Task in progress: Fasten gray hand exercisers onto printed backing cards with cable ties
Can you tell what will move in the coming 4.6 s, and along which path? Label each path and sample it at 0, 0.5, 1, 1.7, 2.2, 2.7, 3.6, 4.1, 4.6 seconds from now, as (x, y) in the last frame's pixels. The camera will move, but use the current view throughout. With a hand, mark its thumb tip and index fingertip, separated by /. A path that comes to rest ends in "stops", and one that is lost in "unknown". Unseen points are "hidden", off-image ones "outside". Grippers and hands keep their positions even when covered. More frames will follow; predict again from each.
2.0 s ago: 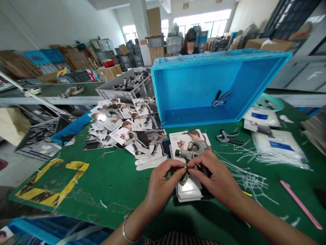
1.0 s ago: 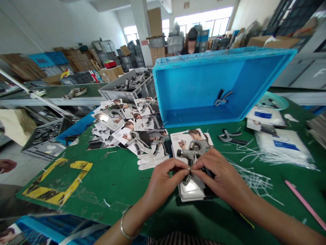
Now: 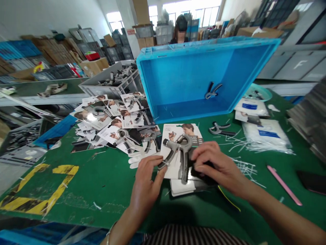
gray hand exerciser: (181, 150) (182, 151) (176, 150) (177, 148) (175, 148) (172, 141) (139, 124) (110, 159) (91, 182)
printed backing card: (184, 154) (187, 160) (185, 158) (184, 156) (177, 156) (170, 144) (125, 131) (106, 159) (95, 176)
yellow-handled cutters: (222, 191) (223, 187) (213, 174) (192, 149) (196, 154) (189, 156) (175, 161) (231, 161) (219, 187)
white cable tie: (166, 164) (166, 168) (160, 167) (161, 165) (157, 167) (159, 160) (157, 150) hidden hidden
left hand: (164, 170)/(164, 165) (172, 157)/(165, 150) (167, 153)/(165, 143) (168, 150)/(168, 141) (167, 151)/(166, 141) (162, 145)/(161, 138) (144, 140)/(128, 134) unknown
right hand: (203, 164)/(203, 167) (231, 193)/(224, 181) unknown

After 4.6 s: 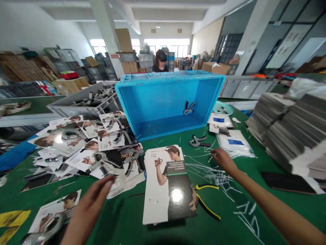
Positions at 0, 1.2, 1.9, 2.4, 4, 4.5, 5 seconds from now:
printed backing card: (169, 184) (169, 184) (151, 195) (155, 195) (143, 195) (135, 192) (128, 188)
white cable tie: hidden (173, 143) (165, 161) (160, 170) (136, 187) (133, 177) (131, 179)
right hand: (210, 156)/(210, 154) (167, 156)/(168, 157) (159, 167)/(157, 167) (153, 174)/(150, 176) (140, 184)/(140, 185) (140, 176)/(138, 177) (134, 185)/(131, 181)

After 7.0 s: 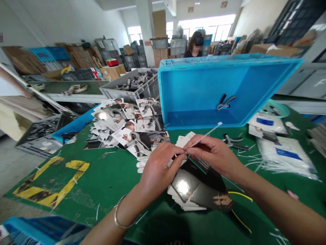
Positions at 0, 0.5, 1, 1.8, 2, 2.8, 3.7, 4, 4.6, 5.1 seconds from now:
printed backing card: (196, 177) (185, 183) (184, 182) (186, 184) (187, 185) (185, 181) (203, 169) (204, 175) stops
gray hand exerciser: (232, 142) (232, 142) (232, 142) (232, 142) (232, 142) (232, 142) (229, 139) (235, 121) (201, 163) (200, 161)
white cable tie: hidden hidden hidden hidden hidden hidden (204, 169) (204, 169) (202, 162) (200, 156)
white cable tie: (203, 138) (180, 143) (170, 153) (164, 158) hidden hidden (214, 189) stops
left hand: (181, 156)/(184, 154) (159, 164)/(162, 164) (164, 166)/(161, 162) (166, 169)/(165, 162) (165, 170)/(165, 163) (160, 170)/(156, 163) (183, 190)/(176, 174) (171, 154)/(168, 141) (193, 169)/(194, 158) (199, 154)/(201, 154)
right hand: (190, 150)/(188, 150) (169, 149)/(170, 152) (165, 157)/(164, 159) (170, 156)/(168, 157) (170, 160)/(165, 164) (166, 167)/(166, 168) (233, 144)/(235, 143) (247, 131)/(235, 138) (220, 162)/(216, 159) (202, 164)/(202, 167)

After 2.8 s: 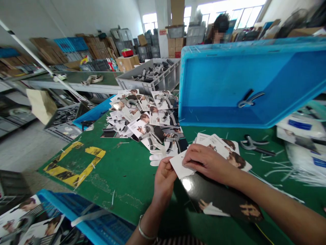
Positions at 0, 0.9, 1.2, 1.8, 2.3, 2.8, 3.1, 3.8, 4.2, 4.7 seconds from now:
printed backing card: (213, 185) (235, 174) (236, 181) (236, 181) (236, 181) (236, 181) (236, 181) (236, 181) (236, 181) (229, 174)
gray hand exerciser: (253, 145) (252, 141) (273, 121) (227, 165) (227, 163) (225, 165) (224, 164) (223, 164) (225, 165) (219, 159)
white cable tie: hidden (230, 173) (230, 173) (228, 164) (227, 157) (224, 160) (224, 159) (223, 161) (225, 161) hidden
left hand: (178, 168)/(172, 159) (204, 192)/(194, 173) (194, 152)/(189, 138) (217, 171)/(217, 159) (225, 156)/(227, 156) (222, 158)/(224, 158) (222, 159)/(224, 159) (220, 159)/(223, 159) (226, 161)/(227, 161) (239, 187)/(238, 194)
right hand: (185, 165)/(184, 166) (256, 147)/(257, 146) (288, 135)/(269, 140) (251, 167)/(243, 162) (228, 167)/(227, 170) (228, 169)/(227, 174) (228, 168)/(226, 174) (226, 168)/(226, 173) (227, 162)/(225, 167) (223, 161)/(222, 158)

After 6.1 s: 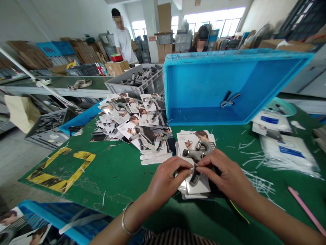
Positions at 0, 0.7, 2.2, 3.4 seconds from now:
yellow-handled cutters: (232, 203) (232, 203) (232, 203) (227, 174)
gray hand exerciser: (199, 155) (202, 155) (205, 153) (187, 150)
white cable tie: (195, 167) (199, 172) (202, 175) (171, 166)
left hand: (190, 171)/(193, 170) (195, 175)/(197, 173) (190, 180)/(191, 172) (174, 155)/(178, 151)
right hand: (199, 167)/(201, 170) (203, 173)/(206, 180) (225, 177)/(222, 179) (235, 182)/(224, 165)

